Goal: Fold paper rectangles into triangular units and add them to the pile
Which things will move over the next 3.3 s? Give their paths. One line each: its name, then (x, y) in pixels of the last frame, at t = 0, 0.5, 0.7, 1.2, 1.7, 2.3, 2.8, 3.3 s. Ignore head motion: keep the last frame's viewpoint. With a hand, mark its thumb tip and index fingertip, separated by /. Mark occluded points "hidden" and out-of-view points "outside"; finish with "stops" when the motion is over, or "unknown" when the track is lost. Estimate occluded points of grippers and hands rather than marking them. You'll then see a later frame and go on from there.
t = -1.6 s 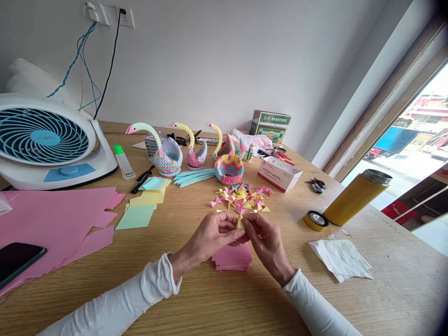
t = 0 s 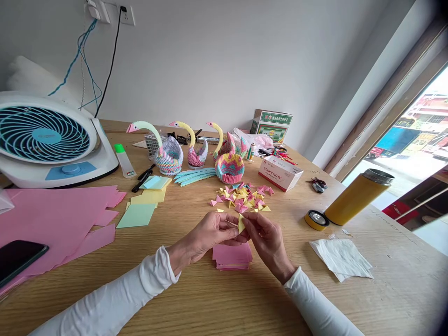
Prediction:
yellow folded paper triangle: (241, 224) (238, 227) (238, 225) (239, 221) (227, 210) (218, 213) (219, 209) (219, 209)
left hand: (246, 231)/(246, 230) (244, 225)/(240, 227) (242, 222)/(239, 226) (241, 224)/(241, 223) (223, 214)/(227, 214) (211, 226)/(219, 226) (210, 232)/(221, 228) (220, 230)/(223, 228)
right hand: (244, 222)/(241, 221) (244, 225)/(237, 228) (242, 224)/(241, 224) (243, 223)/(240, 221) (230, 214)/(228, 216) (231, 219)/(219, 219) (232, 224)/(216, 226) (234, 227)/(221, 222)

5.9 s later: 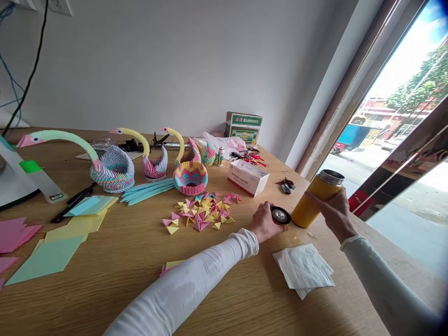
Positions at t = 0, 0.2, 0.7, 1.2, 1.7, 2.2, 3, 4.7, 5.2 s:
yellow thermos bottle: (316, 199) (316, 200) (325, 206) (330, 207) (330, 208) (329, 208) (331, 210) (328, 208) (319, 200)
yellow and black thermos lid: (279, 216) (284, 202) (293, 192) (297, 200) (293, 199) (290, 196) (292, 202) hidden (285, 207)
left hand: (290, 230)/(276, 208) (297, 215)/(280, 193) (307, 205)/(292, 185) (309, 216)/(296, 194) (308, 212)/(291, 192) (305, 211)/(289, 189) (307, 217)/(293, 195) unknown
right hand: (306, 193)/(326, 185) (306, 195)/(326, 187) (312, 206)/(320, 187) (318, 209)/(320, 189) (321, 211)/(319, 191) (320, 213)/(316, 191) (327, 218)/(316, 198) (315, 207)/(327, 191) (308, 195)/(324, 181)

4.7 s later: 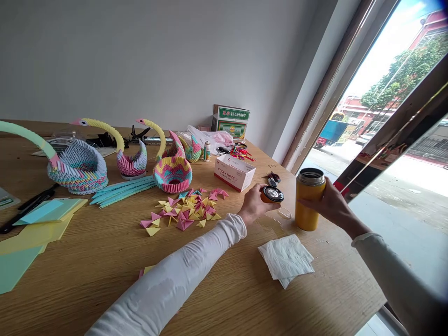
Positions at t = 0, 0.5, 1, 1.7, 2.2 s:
yellow thermos bottle: (309, 200) (301, 193) (306, 192) stops
yellow and black thermos lid: hidden (269, 201) (275, 207) (286, 218) (284, 226)
right hand: (298, 199)/(309, 183) (291, 188)/(306, 174) (304, 190)/(322, 173) (294, 228)/(287, 209) (291, 239)/(284, 215)

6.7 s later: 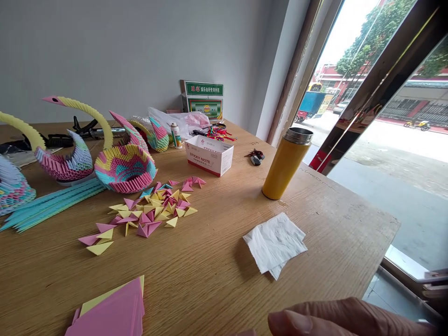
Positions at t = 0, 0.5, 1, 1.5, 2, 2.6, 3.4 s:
yellow and black thermos lid: hidden hidden (277, 268) (251, 196) (246, 200) stops
white paper tissue: (275, 243) (275, 243) (275, 243) (275, 243) (275, 243) (271, 237) (306, 213)

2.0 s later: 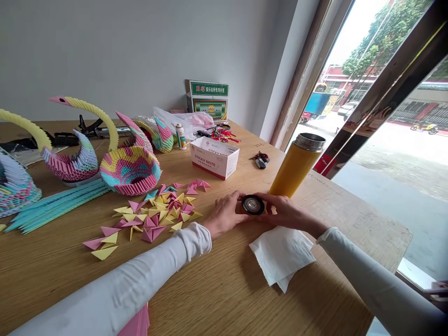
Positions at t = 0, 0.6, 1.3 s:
white paper tissue: (282, 255) (279, 250) (343, 262)
left hand: (253, 217)/(248, 198) (226, 221)/(229, 198) (254, 328)/(228, 222)
right hand: (256, 217)/(249, 199) (272, 260)/(275, 258) (367, 233)/(338, 233)

